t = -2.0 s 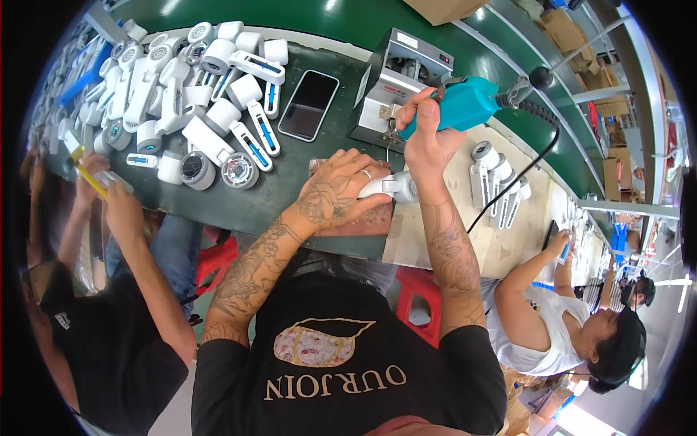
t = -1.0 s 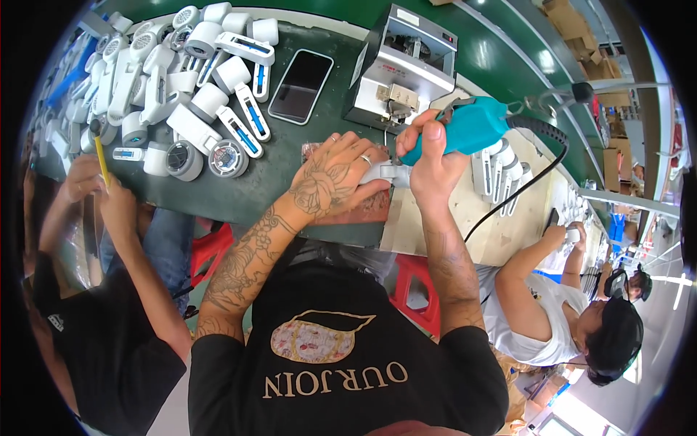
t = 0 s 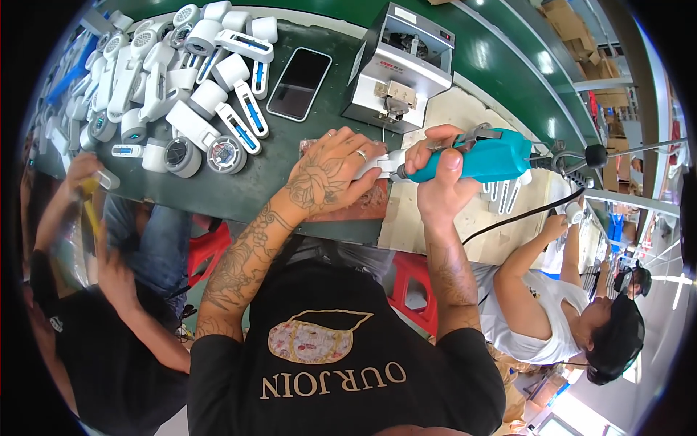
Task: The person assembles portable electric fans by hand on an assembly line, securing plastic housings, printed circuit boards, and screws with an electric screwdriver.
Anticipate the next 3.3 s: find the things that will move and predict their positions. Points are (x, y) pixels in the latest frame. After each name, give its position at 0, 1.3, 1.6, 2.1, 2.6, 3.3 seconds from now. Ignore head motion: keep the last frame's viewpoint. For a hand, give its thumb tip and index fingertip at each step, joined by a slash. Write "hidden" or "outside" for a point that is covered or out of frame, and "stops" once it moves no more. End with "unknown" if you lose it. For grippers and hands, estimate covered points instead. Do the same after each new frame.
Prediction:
teal electric screwdriver: (479, 158) (487, 236) (487, 261) (478, 244) (488, 197) (463, 80)
white handheld fan: (485, 156) (485, 156) (485, 156) (465, 154) (384, 173) (383, 171)
left hand: (376, 172)/(381, 150) (136, 30)/(127, 28) (499, 176)/(475, 153) (456, 164)/(453, 147) (372, 181)/(382, 163) (374, 170)/(373, 160)
right hand: (450, 151)/(431, 131) (480, 243)/(460, 210) (473, 270)/(459, 233) (454, 246)/(455, 222) (483, 201)/(455, 169) (437, 67)/(423, 70)

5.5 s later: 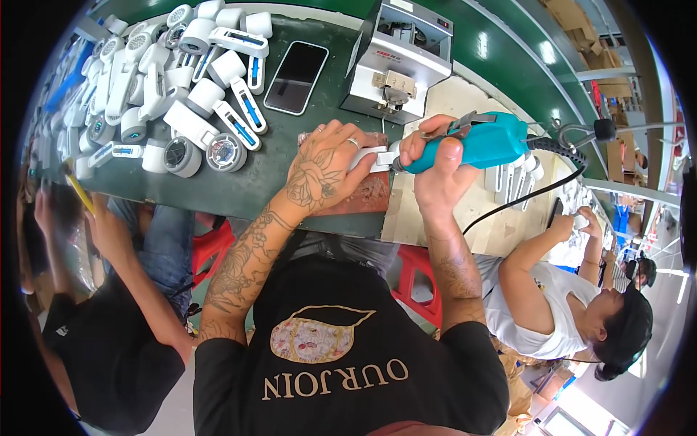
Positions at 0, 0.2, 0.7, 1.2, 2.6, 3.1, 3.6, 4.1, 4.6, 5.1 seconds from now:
teal electric screwdriver: (475, 145) (469, 142) (511, 215) (504, 232) (465, 66) (477, 116) (467, 121) (477, 72) (475, 77) (503, 89)
white handheld fan: (377, 159) (378, 154) (318, 148) hidden hidden hidden hidden hidden hidden hidden
left hand: (371, 158)/(368, 146) (373, 155)/(376, 139) (303, 159)/(295, 133) (156, 47)/(154, 34) (372, 164)/(380, 152) (371, 162)/(375, 145) stops
right hand: (452, 142)/(425, 126) (441, 146)/(425, 136) (545, 235)/(509, 194) (497, 245)/(470, 206) (431, 53)/(423, 52) (450, 105)/(428, 97) (439, 116)/(420, 119) (448, 57)/(432, 58) (443, 63)/(427, 58) (480, 64)/(454, 54)

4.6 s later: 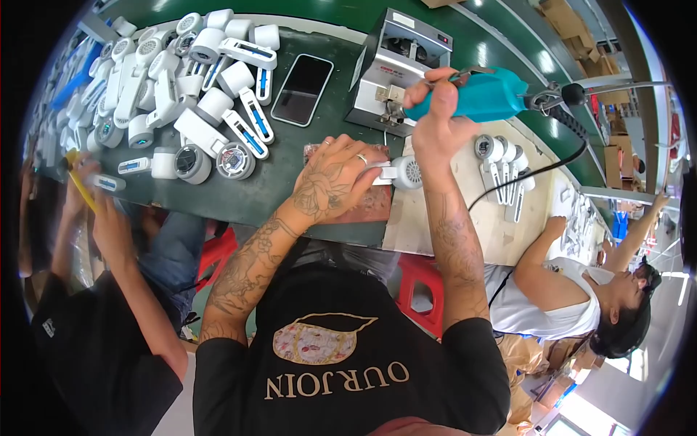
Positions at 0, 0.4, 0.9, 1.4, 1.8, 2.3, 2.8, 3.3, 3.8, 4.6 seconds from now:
teal electric screwdriver: (475, 96) (501, 108) (462, 95) (477, 165) (470, 162) (509, 228) (488, 234) (492, 270) (490, 254) (505, 126)
white handheld fan: (384, 172) (391, 171) (385, 174) (383, 174) (383, 171) (352, 169) hidden hidden hidden hidden
white handheld fan: (487, 165) (487, 165) (487, 165) (487, 165) (487, 165) (487, 165) (487, 165) (492, 168) (475, 169) (393, 178)
left hand: (374, 173)/(379, 158) (377, 172)/(383, 157) (375, 173)/(379, 160) (375, 174)/(383, 158) (378, 170)/(384, 157) (339, 178)/(336, 154) (140, 55)/(123, 50) (494, 202)/(494, 172) (477, 186)/(479, 166) (388, 189)/(390, 166)
right hand: (446, 83)/(431, 78) (480, 84)/(457, 74) (437, 87)/(424, 90) (449, 157)/(430, 145) (442, 163)/(427, 155) (532, 233)/(495, 199) (473, 233)/(465, 209) (471, 270)/(471, 241) (470, 251)/(472, 229) (491, 127)/(458, 95)

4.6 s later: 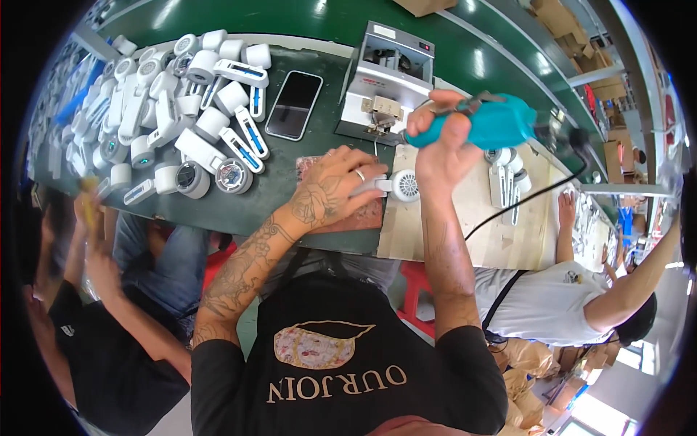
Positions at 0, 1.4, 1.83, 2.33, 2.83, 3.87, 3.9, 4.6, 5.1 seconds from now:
teal electric screwdriver: (481, 123) (450, 145) (453, 130) (443, 96) (462, 163) (495, 235) (494, 233) (497, 275) (499, 268)
white handheld fan: (381, 185) (375, 181) (376, 182) (373, 178) (372, 181) (206, 121) (178, 114) hidden hidden
white handheld fan: (498, 174) (498, 174) (498, 174) (498, 174) (498, 174) (498, 174) (498, 174) (498, 174) (476, 160)
left hand: (377, 197)/(378, 174) (377, 192)/(374, 168) (376, 192)/(373, 167) (367, 187)/(373, 163) (363, 186)/(372, 162) (214, 148)/(202, 132) (190, 142)/(177, 127) (503, 190)/(481, 173) (473, 172)/(468, 157)
right hand: (464, 126)/(435, 98) (423, 140)/(411, 138) (422, 121)/(408, 123) (410, 88)/(402, 88) (433, 161)/(411, 144) (520, 250)/(479, 214) (517, 246)/(476, 213) (482, 284)/(470, 250) (483, 278)/(472, 245)

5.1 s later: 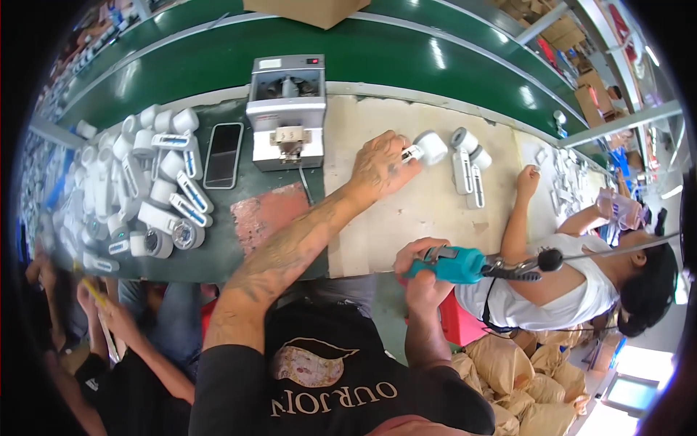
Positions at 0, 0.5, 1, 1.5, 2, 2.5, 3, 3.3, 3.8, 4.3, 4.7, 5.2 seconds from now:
teal electric screwdriver: (449, 264) (378, 174) (340, 123) (313, 108) (334, 145) (327, 138) (320, 112) (338, 149) (344, 171) (365, 193) (404, 238) (433, 269)
white handheld fan: (414, 153) (301, 209) (306, 213) (300, 205) (298, 207) (296, 206) (300, 206) (297, 205) (297, 205) (301, 224) (93, 183) hidden
left hand: (413, 166)/(405, 152) (300, 218)/(298, 198) (304, 214)/(299, 195) (306, 216)/(300, 192) (306, 217)/(299, 193) (306, 217)/(298, 192) (298, 211)/(300, 190) (296, 211)/(299, 189) (299, 211)/(299, 192) (298, 236)/(297, 218) (105, 188)/(93, 186) (456, 179)/(439, 163)
right hand: (423, 281)/(417, 245) (370, 194)/(344, 160) (311, 130)/(307, 120) (281, 117)/(289, 115) (301, 152)/(305, 148) (295, 144)/(302, 150) (285, 113)/(288, 113) (303, 150)/(306, 144) (312, 180)/(315, 174) (364, 192)/(344, 182) (418, 247)/(384, 218) (395, 275)/(399, 247)

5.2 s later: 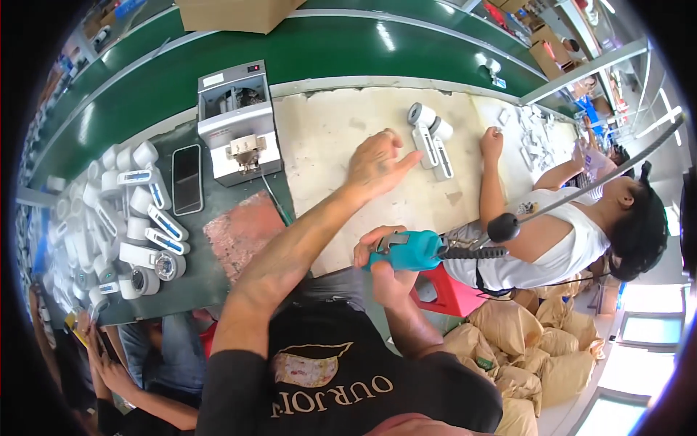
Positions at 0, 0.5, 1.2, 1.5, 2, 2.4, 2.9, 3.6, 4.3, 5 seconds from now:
teal electric screwdriver: (405, 250) (416, 238) (264, 114) (249, 118) (281, 155) (276, 158) (255, 122) (297, 175) (301, 174) (385, 230)
white handheld fan: (423, 132) (389, 134) (266, 222) (261, 224) (262, 223) (262, 221) (260, 221) (261, 220) (256, 231) (93, 242)
left hand: (412, 156)/(392, 144) (391, 140)/(378, 135) (273, 231)/(263, 207) (272, 231)/(261, 206) (272, 232)/(261, 205) (271, 230)/(261, 206) (266, 227)/(261, 205) (264, 230)/(260, 204) (268, 232)/(262, 215) (102, 234)/(85, 232)
right hand: (368, 264)/(367, 236) (382, 247)/(386, 222) (235, 128)/(237, 121) (223, 129)/(229, 131) (250, 174)/(256, 164) (250, 174)/(256, 174) (225, 130)/(232, 129) (266, 191)/(263, 180) (282, 194)/(281, 185) (373, 249)/(349, 224)

